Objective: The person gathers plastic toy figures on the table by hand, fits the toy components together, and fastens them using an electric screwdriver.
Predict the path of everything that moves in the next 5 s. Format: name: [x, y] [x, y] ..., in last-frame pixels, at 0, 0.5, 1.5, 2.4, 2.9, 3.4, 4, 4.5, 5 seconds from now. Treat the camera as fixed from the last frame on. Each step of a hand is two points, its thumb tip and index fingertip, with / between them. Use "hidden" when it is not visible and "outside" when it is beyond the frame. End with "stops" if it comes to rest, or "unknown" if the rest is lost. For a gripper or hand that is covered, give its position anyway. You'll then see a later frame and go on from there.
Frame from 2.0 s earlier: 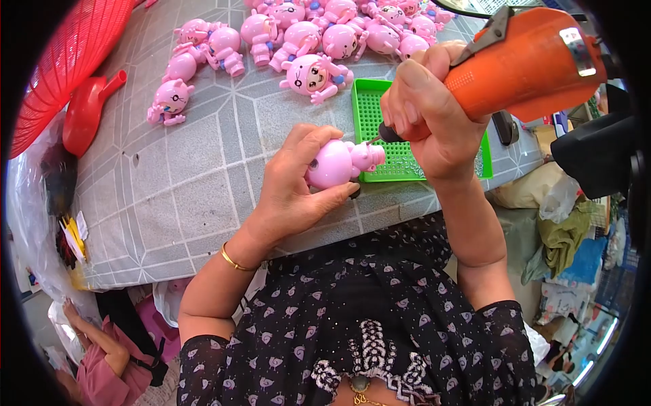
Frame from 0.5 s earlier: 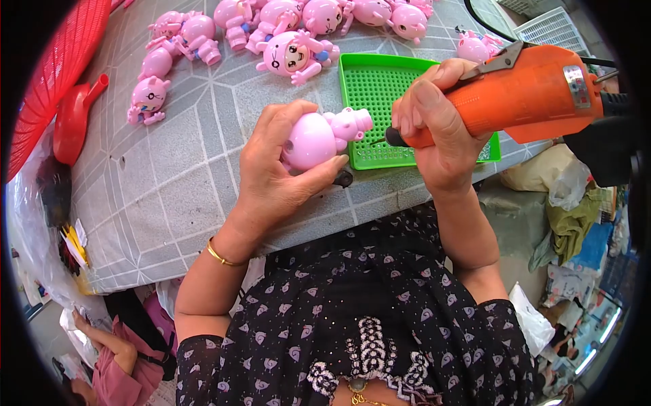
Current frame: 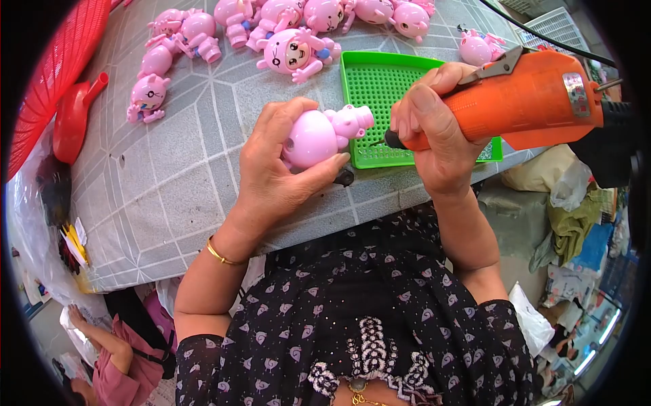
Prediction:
pink plastic toy figure: [322, 133] [323, 133] [321, 135] [319, 131] [294, 147] [315, 156] [326, 146] [323, 143] [321, 142]
orange electric screwdriver: [509, 105] [531, 108] hidden [559, 104] [547, 99] [547, 105] [534, 99] [523, 95] [548, 83]
left hand: [338, 158]/[316, 110] [337, 159]/[316, 110] [336, 157]/[316, 109] [335, 152]/[308, 106] [263, 124]/[256, 104] [321, 186]/[316, 128] [346, 174]/[327, 118] [346, 175]/[325, 113] [336, 173]/[324, 116]
right hand: [413, 95]/[428, 87] [476, 83]/[478, 78] unknown

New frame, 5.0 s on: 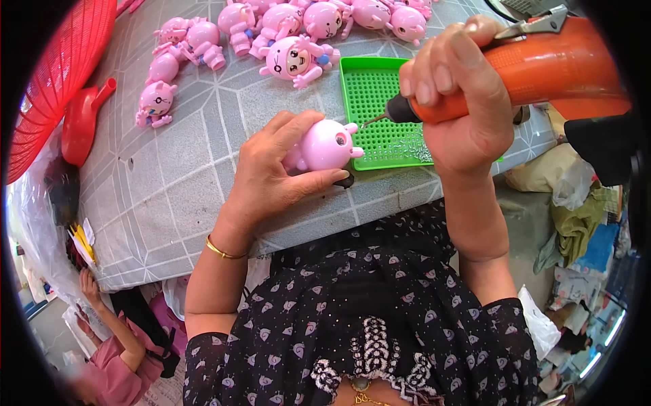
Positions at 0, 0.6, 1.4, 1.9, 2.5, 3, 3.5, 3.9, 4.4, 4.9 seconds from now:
orange electric screwdriver: [529, 76] [496, 67] [493, 67] [483, 52] [502, 66] [490, 44] [476, 37] [461, 28] [535, 28] [523, 88]
right hand: [470, 49]/[468, 28] [421, 45]/[430, 29] [404, 51]/[414, 49] [350, 46]/[388, 54] [378, 47]/[408, 66] [394, 36]/[416, 28] [363, 41]/[398, 33] [343, 39]/[382, 37] outside [450, 77]/[461, 66]

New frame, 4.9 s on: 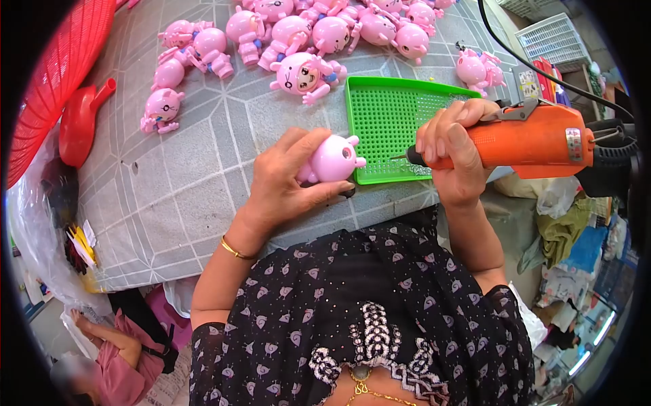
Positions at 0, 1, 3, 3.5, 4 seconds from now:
orange electric screwdriver: [511, 140] [481, 143] [473, 142] [474, 141] [472, 149]
right hand: [451, 127]/[461, 114] [413, 134]/[429, 121] [407, 141]/[423, 108] [414, 138]/[426, 106] [405, 145]/[426, 111]

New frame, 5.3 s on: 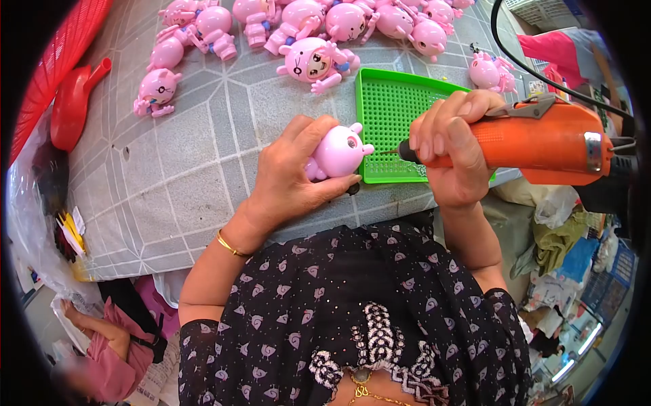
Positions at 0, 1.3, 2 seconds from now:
orange electric screwdriver: [517, 142] [528, 156] [512, 138]
right hand: [456, 120]/[466, 110] [489, 130]/[503, 111] [454, 120]/[463, 99]

